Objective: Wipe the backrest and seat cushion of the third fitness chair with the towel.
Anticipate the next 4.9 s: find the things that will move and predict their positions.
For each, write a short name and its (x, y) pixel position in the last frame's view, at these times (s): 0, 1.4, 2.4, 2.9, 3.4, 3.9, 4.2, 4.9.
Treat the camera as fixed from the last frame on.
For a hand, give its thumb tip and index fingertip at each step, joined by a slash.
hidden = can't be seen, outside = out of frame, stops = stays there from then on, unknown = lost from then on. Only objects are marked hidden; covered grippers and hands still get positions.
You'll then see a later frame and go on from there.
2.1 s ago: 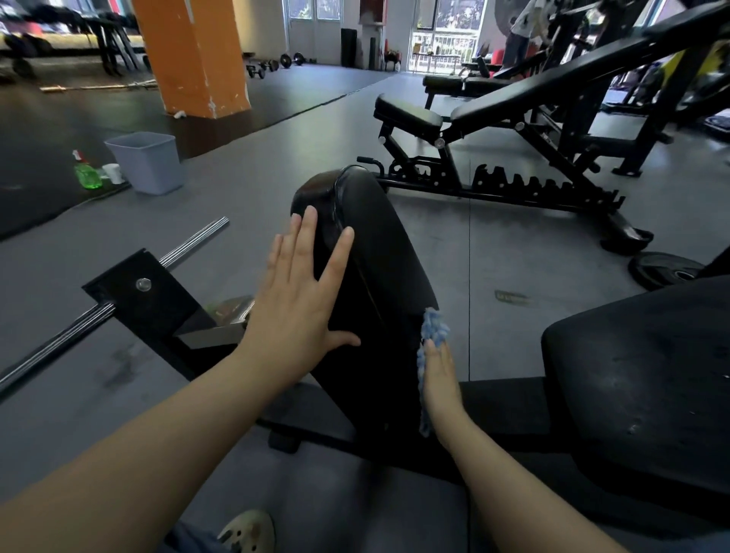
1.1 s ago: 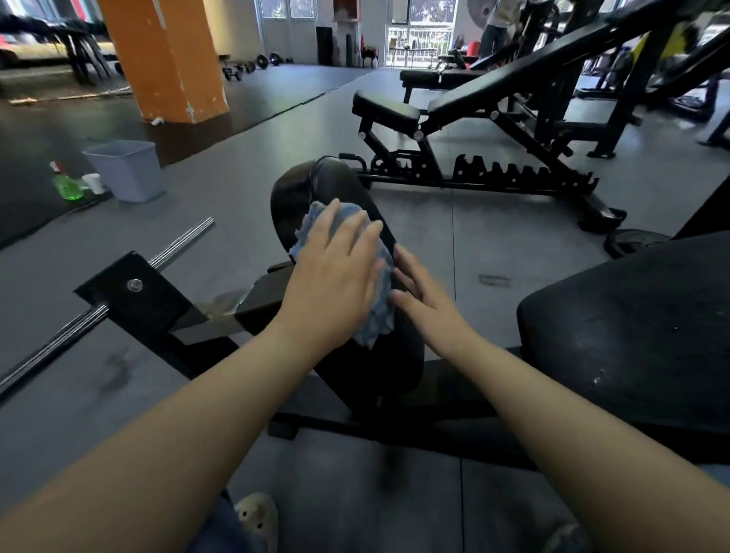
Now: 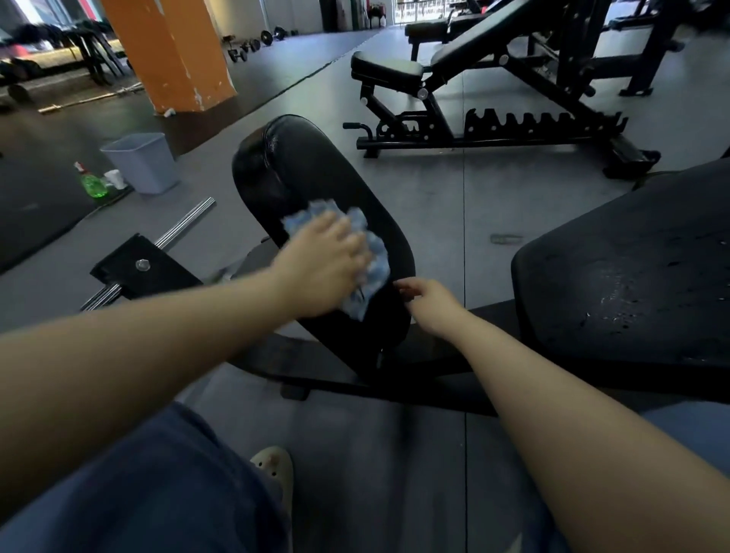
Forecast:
blue and white wavy-striped towel: (339, 253) (358, 271) (367, 266) (394, 250) (394, 280) (505, 312) (518, 293) (541, 311)
left hand: (351, 272)/(346, 260) (385, 348)/(387, 349) (407, 306)/(407, 278) (426, 286)/(420, 248) (416, 326)/(416, 304) (529, 272)/(526, 292) (523, 244)/(545, 282) (546, 305)/(528, 283)
right hand: (413, 308)/(392, 286) (407, 289)/(397, 268) (424, 305)/(418, 279) (439, 299)/(432, 277) (457, 302)/(449, 281) (563, 300)/(545, 290) (561, 289)/(575, 269) (574, 287)/(572, 267)

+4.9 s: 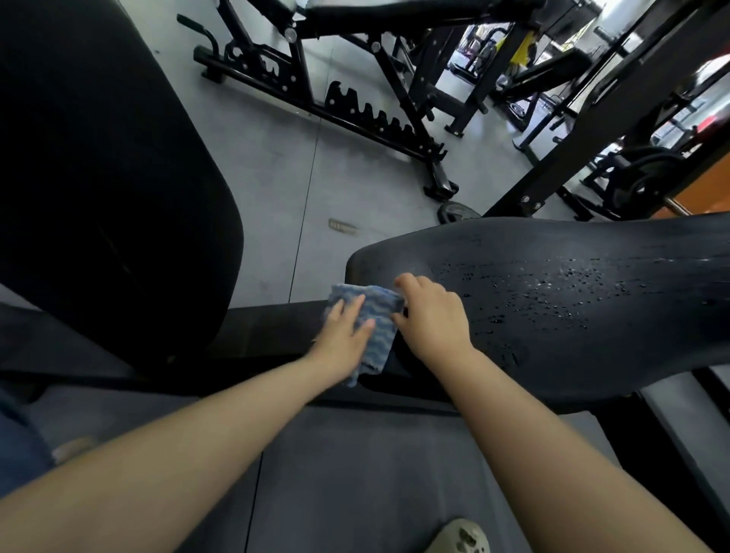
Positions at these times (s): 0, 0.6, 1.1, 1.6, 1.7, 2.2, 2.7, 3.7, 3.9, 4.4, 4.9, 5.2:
blue and white wavy-striped towel: (365, 322) (373, 263) (358, 311) (366, 284) (370, 278) (359, 326) (390, 359) (531, 362) (559, 362) (563, 362) (656, 341) outside
left hand: (371, 317)/(359, 290) (384, 261)/(366, 238) (384, 322)/(369, 285) (387, 290)/(370, 261) (386, 283)/(371, 256) (378, 329)/(365, 296) (376, 398)/(429, 387) (574, 393)/(605, 348) (593, 390)/(620, 343) (550, 351)/(570, 313) (659, 351)/(678, 321) (667, 349)/(676, 334)
right hand: (397, 304)/(399, 285) (413, 360)/(409, 337) (421, 327)/(402, 307) (429, 329)/(401, 306) (430, 329)/(401, 307) (443, 340)/(411, 311) (494, 384)/(478, 355) (619, 381)/(592, 350) (653, 382)/(624, 347) (528, 402)/(536, 364) (634, 364)/(629, 339) outside/(716, 316)

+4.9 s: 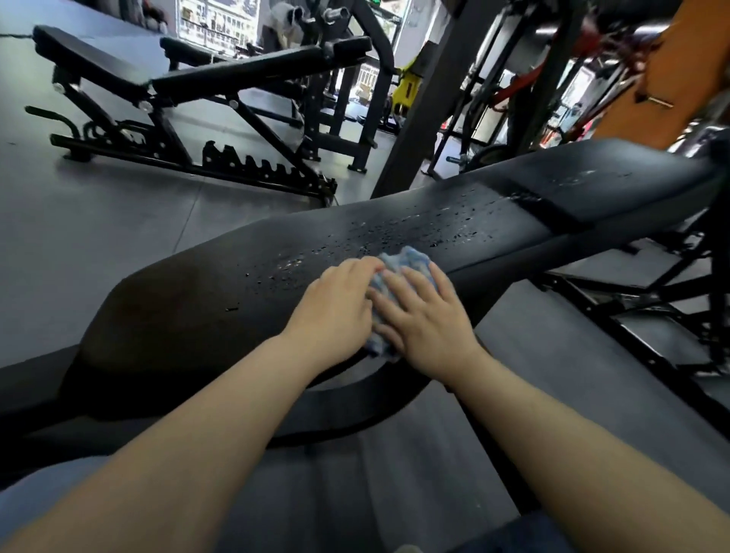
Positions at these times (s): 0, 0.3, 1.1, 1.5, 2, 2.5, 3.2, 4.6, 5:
blue and white wavy-striped towel: (401, 291) (476, 252) (474, 251) (598, 214) (642, 194) (657, 199) (667, 187) (642, 149) (700, 167)
left hand: (366, 294)/(383, 261) (384, 292)/(396, 276) (411, 333)/(424, 294) (469, 310)/(482, 268) (638, 219)/(640, 177) (626, 219)/(616, 201) (638, 218)/(612, 198) (667, 152)/(672, 121) (713, 155)/outside
right hand: (381, 318)/(385, 296) (454, 263)/(457, 255) (446, 276)/(450, 256) (575, 206)/(574, 201) (638, 188)/(644, 168) (618, 204)/(648, 178) (650, 186)/(652, 170) (637, 158)/(646, 144) (689, 131)/(673, 156)

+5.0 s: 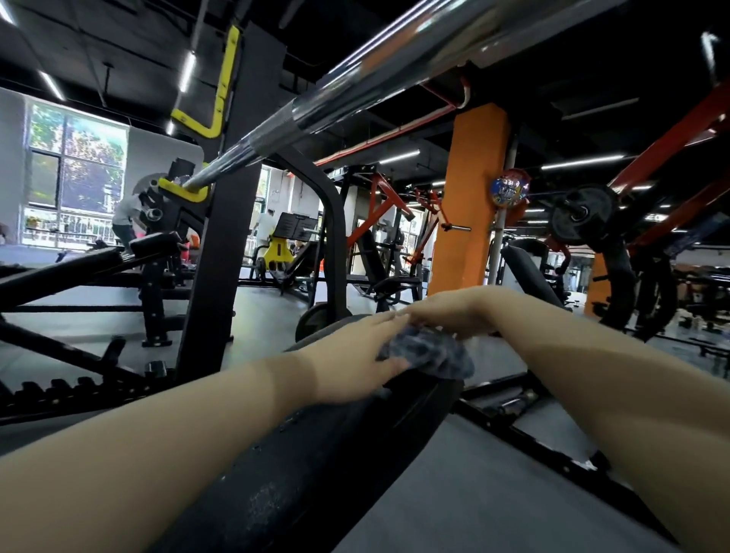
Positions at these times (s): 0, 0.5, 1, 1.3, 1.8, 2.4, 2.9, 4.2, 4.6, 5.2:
blue and white wavy-striped towel: (429, 351) (418, 352) (389, 335) (387, 334) (461, 365) (428, 358) (407, 400) outside outside outside
left hand: (413, 357)/(417, 305) (410, 368)/(417, 342) (367, 344)/(374, 332) (372, 323)/(370, 344) (460, 350)/(449, 339) (457, 423)/(476, 385) (422, 477)/(449, 424) outside outside unknown
right hand: (397, 317)/(403, 341) (438, 303)/(424, 331) (408, 300)/(399, 321) (413, 305)/(402, 327) (491, 347)/(459, 382) (500, 354)/(477, 347) (462, 392)/(438, 375) outside outside outside

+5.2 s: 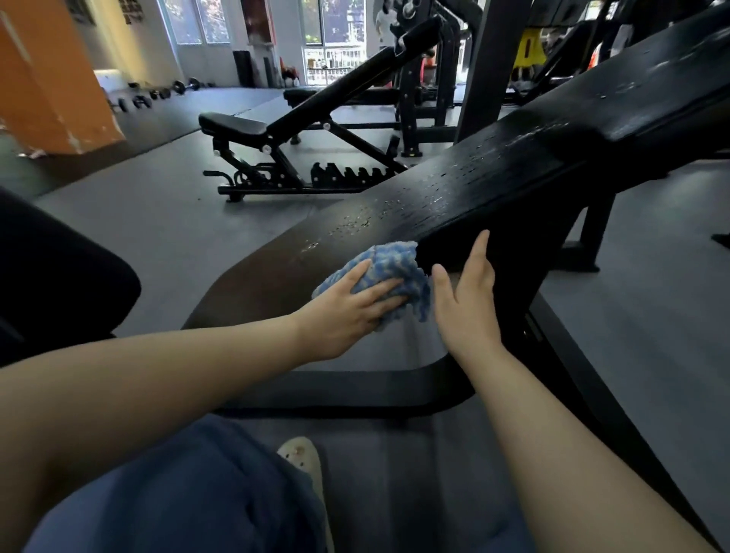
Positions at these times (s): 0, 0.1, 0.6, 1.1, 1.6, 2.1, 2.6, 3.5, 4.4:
blue and white wavy-striped towel: (379, 279) (360, 289) (349, 296) (315, 313) (301, 317) (300, 318) (262, 336) (276, 335) (216, 349)
left hand: (366, 320)/(376, 305) (341, 334)/(354, 322) (332, 336)/(356, 319) (291, 360)/(314, 356) (264, 337)/(287, 309) (224, 361)/(260, 307) (213, 355)/(247, 312) (186, 372)/(232, 319) (150, 360)/(194, 322)
right hand: (436, 262)/(486, 224) (412, 279)/(451, 237) (392, 305)/(396, 256) (347, 316)/(362, 299) (295, 324)/(339, 337) (294, 298)/(345, 335) (253, 322)/(303, 353) (263, 310)/(314, 344) (198, 325)/(249, 363)

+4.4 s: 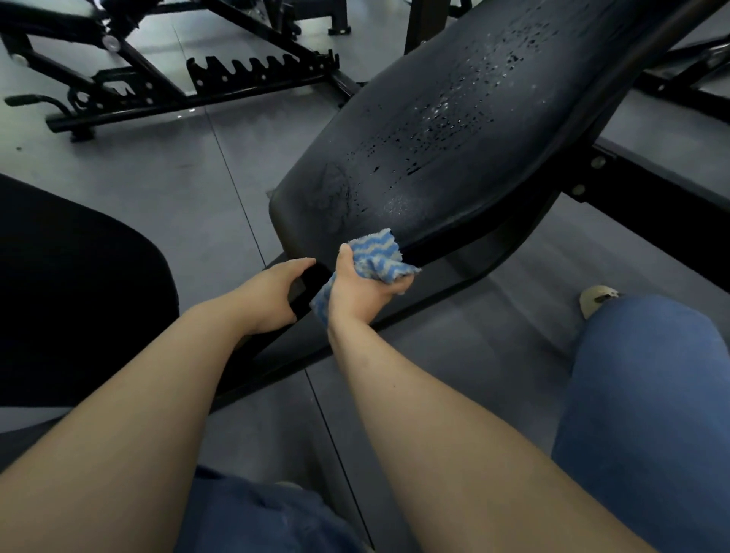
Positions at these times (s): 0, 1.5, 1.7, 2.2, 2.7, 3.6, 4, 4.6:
blue and white wavy-striped towel: (367, 268) (323, 307) (301, 237) (351, 208) (356, 214) (365, 199) (354, 195) (346, 215)
left hand: (293, 313)/(313, 252) (253, 327)/(277, 266) (302, 281)/(306, 248) (346, 216)/(333, 194) (312, 170)/(296, 174) (315, 139)/(321, 137) (303, 120)/(301, 139) (294, 183)/(288, 193)
right hand: (342, 246)/(405, 269) (299, 338)/(315, 279) (299, 281)/(292, 185) (338, 247)/(321, 155) (377, 189)/(376, 173) (395, 161)/(405, 159) (390, 135)/(414, 120) (405, 147)/(409, 119)

